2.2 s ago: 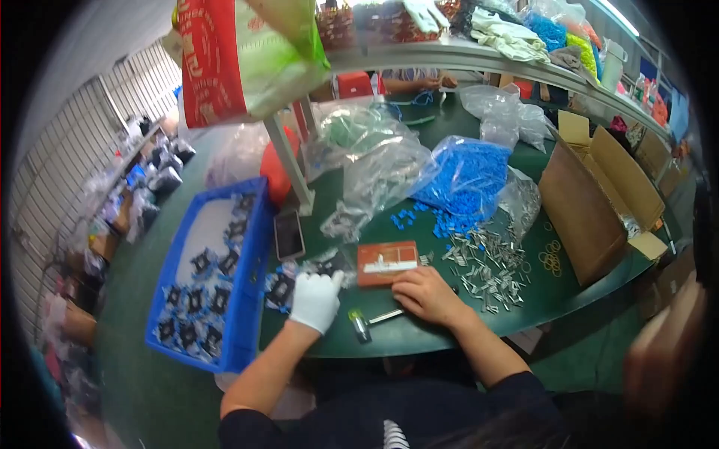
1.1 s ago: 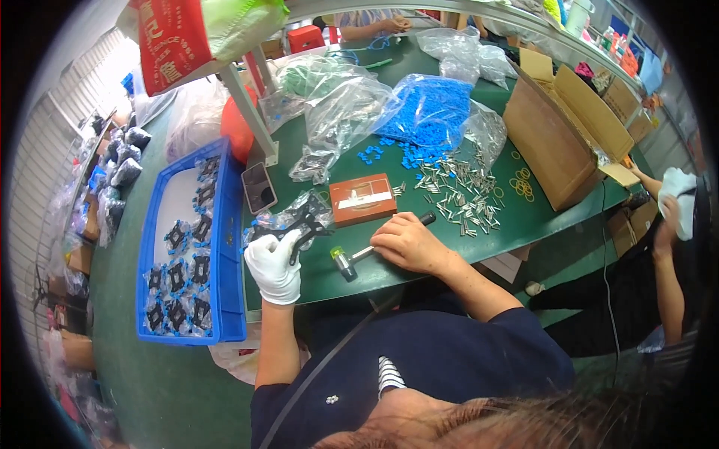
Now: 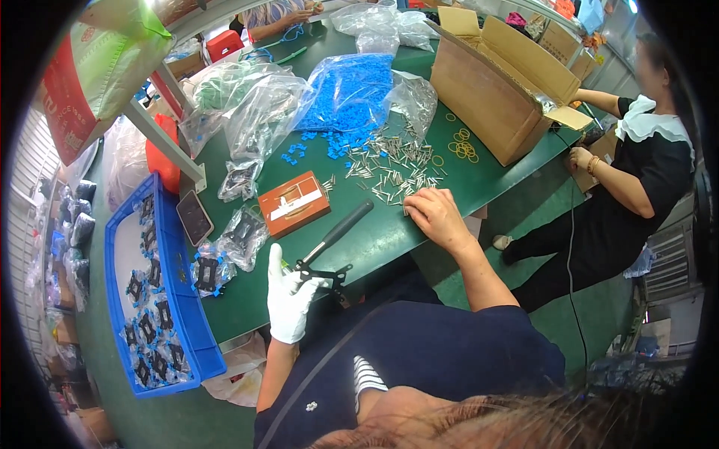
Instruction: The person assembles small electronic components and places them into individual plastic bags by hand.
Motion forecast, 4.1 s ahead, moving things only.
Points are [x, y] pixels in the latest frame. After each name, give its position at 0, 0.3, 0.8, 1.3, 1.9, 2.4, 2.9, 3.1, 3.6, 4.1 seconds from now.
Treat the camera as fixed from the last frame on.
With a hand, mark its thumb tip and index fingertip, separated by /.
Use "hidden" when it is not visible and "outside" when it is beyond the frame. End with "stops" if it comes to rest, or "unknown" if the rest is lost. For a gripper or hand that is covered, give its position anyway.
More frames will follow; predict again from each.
black X-shaped metal bracket: [324, 277] [324, 280] [338, 273] [334, 274] [344, 278] [339, 279] [342, 285] [345, 285] [354, 301] hidden
silver metal screw: hidden hidden hidden hidden [398, 253] [350, 267] [348, 266] [345, 274] [352, 294] hidden
left hand: [314, 282]/[296, 251] [301, 273]/[310, 260] [316, 270]/[324, 256] [308, 270]/[318, 258] [323, 274]/[330, 258] [344, 276]/[344, 263] [355, 282]/[352, 270] [345, 284]/[350, 279] [354, 300]/[362, 305] [353, 312]/[352, 316]
right hand: [410, 210]/[408, 204] [400, 209]/[400, 203] [381, 232]/[381, 226] [394, 236]/[391, 224] [404, 253]/[401, 246] [363, 273]/[360, 268] [356, 274]/[352, 264] [358, 266]/[348, 253] [358, 291]/[350, 286] [359, 299]/[352, 293]

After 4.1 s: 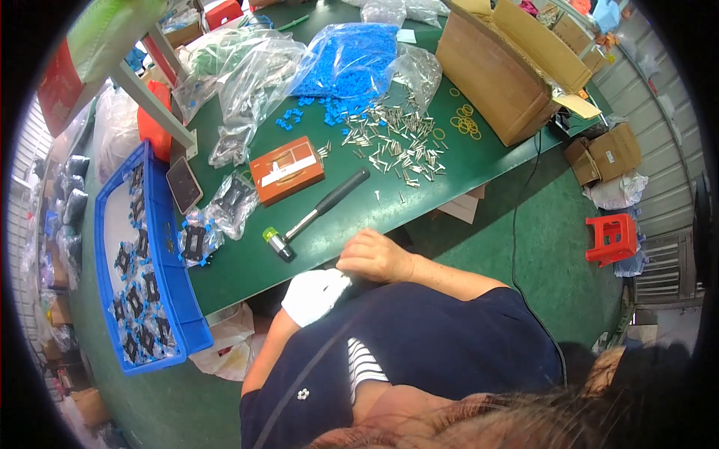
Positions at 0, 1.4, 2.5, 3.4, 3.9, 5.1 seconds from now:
small blue plastic clip: hidden hidden [334, 204] [357, 202] hidden [344, 258]
right hand: [350, 272]/[343, 264] [331, 121]/[332, 116] [339, 206]/[347, 208] [366, 204]/[374, 198] [358, 210]/[353, 202] [352, 261]/[354, 254]

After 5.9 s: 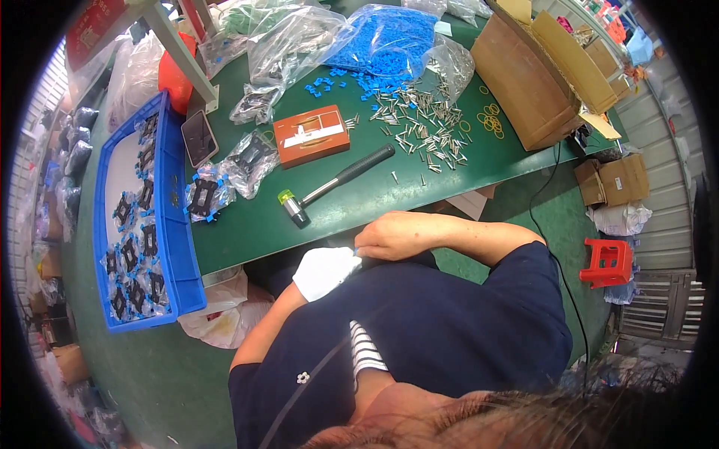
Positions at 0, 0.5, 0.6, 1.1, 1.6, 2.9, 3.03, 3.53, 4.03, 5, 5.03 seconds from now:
black X-shaped metal bracket: hidden hidden hidden [332, 248] [349, 229] [357, 240] [354, 241] [347, 254] [328, 271] [344, 264] [344, 263]
silver metal screw: [394, 177] [394, 177] [394, 177] hidden hidden [341, 220] hidden hidden hidden [339, 248] [339, 248]
left hand: [352, 267]/[350, 266] [352, 269]/[347, 269] [353, 268]/[349, 268] [326, 245]/[337, 241] [340, 234]/[343, 214] [340, 229]/[351, 229] [340, 234]/[347, 232] [334, 254]/[340, 251] [320, 261]/[325, 263] [341, 256]/[338, 266] [340, 255]/[337, 263]
right hand: [362, 256]/[369, 252] [358, 257]/[366, 253] [355, 256]/[370, 255] [386, 185]/[388, 176] [393, 179]/[398, 176] [342, 214]/[336, 210] [344, 222]/[337, 215] [350, 238]/[334, 231] [346, 256]/[332, 251] [343, 246]/[339, 239] [342, 245]/[338, 238]

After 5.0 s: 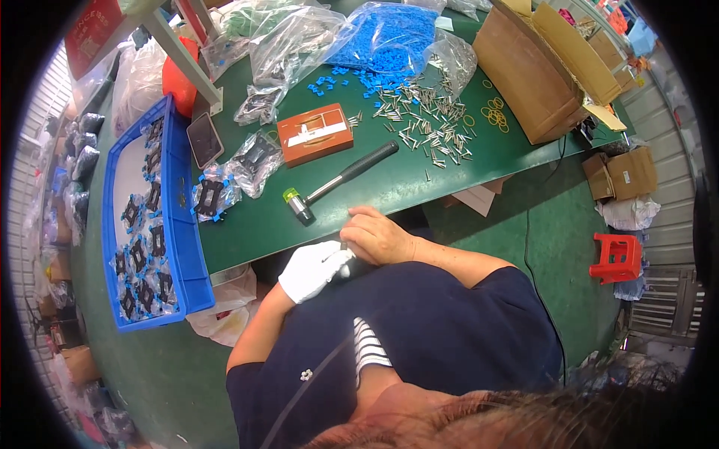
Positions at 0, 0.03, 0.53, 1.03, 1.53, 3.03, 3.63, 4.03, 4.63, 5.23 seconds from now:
silver metal screw: [344, 246] [344, 246] [347, 250] [350, 253] hidden [352, 253] [354, 255] [356, 256] hidden hidden
left hand: [347, 254]/[344, 264] [346, 253]/[343, 261] [342, 274]/[341, 270] [345, 272]/[344, 270] [345, 265]/[343, 265] [348, 269]/[347, 271] [353, 272]/[354, 269] stops
right hand: [348, 244]/[344, 237] [347, 243]/[343, 236] [349, 251]/[345, 246] [370, 186]/[366, 176] [336, 84]/[334, 83] [335, 144]/[344, 150] [353, 262]/[361, 253] [357, 252]/[360, 247] [358, 261]/[364, 257] [360, 267]/[369, 260]

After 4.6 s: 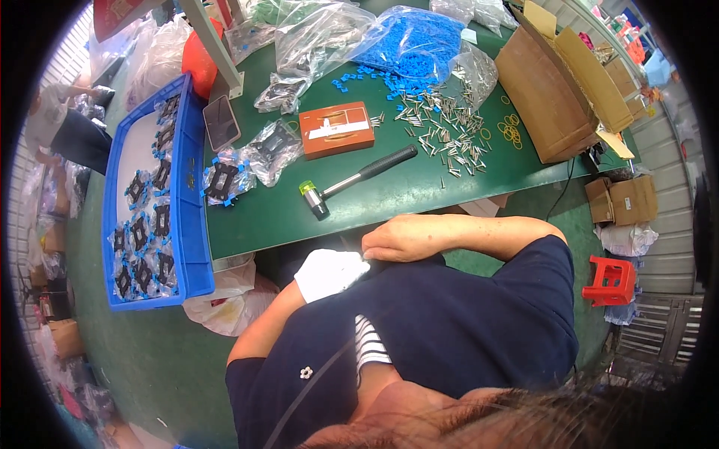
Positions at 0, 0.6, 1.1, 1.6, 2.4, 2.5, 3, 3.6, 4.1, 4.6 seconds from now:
black X-shaped metal bracket: hidden hidden hidden [344, 268] [352, 241] [357, 238] [362, 233] [363, 231] [364, 228] [359, 224]
small blue plastic clip: hidden hidden [338, 280] [348, 274] [364, 265] [367, 263] [369, 257] [368, 255] hidden hidden
left hand: [359, 273]/[354, 274] [362, 273]/[353, 273] [341, 272]/[348, 264] [334, 294]/[357, 245] [344, 225]/[352, 214] [346, 223]/[355, 212] [347, 214]/[358, 207] [347, 212]/[357, 205] stops
right hand: [369, 259]/[373, 256] [369, 266]/[377, 260] [349, 259]/[355, 264] [412, 162]/[414, 169] [441, 197]/[441, 190] [441, 197]/[441, 190] [440, 191]/[440, 184] [429, 189]/[430, 183] [399, 195]/[400, 190] [394, 195]/[393, 188]

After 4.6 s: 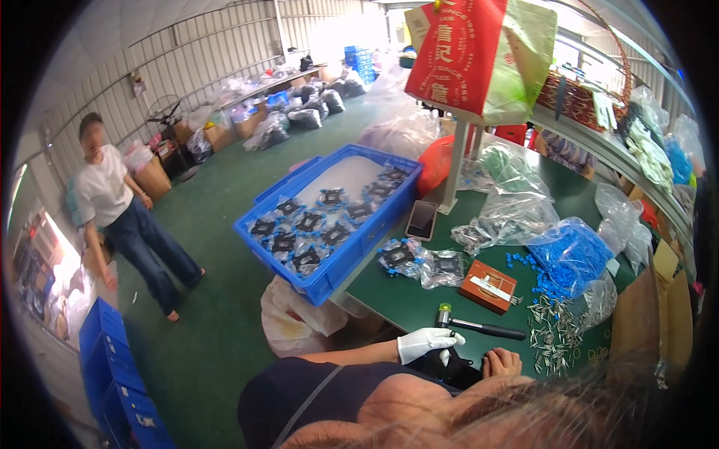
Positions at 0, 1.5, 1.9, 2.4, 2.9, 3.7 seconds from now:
black X-shaped metal bracket: [452, 359] [443, 367] [444, 370] [413, 376] [404, 368] [432, 352]
silver metal screw: hidden [483, 368] [486, 370] [478, 347] [422, 339] [444, 334]
small blue plastic clip: hidden [428, 385] [438, 390] [423, 397] [396, 387] [418, 367]
left hand: [455, 341]/[463, 344] [446, 342]/[454, 346] [446, 361]/[454, 358] [409, 372]/[424, 362] [408, 355]/[415, 353] [437, 345]/[440, 338]
right hand: [487, 361]/[491, 356] [478, 380]/[484, 372] [483, 376]/[487, 374] [481, 349]/[483, 346] [436, 341]/[435, 335] [447, 348]/[446, 342]

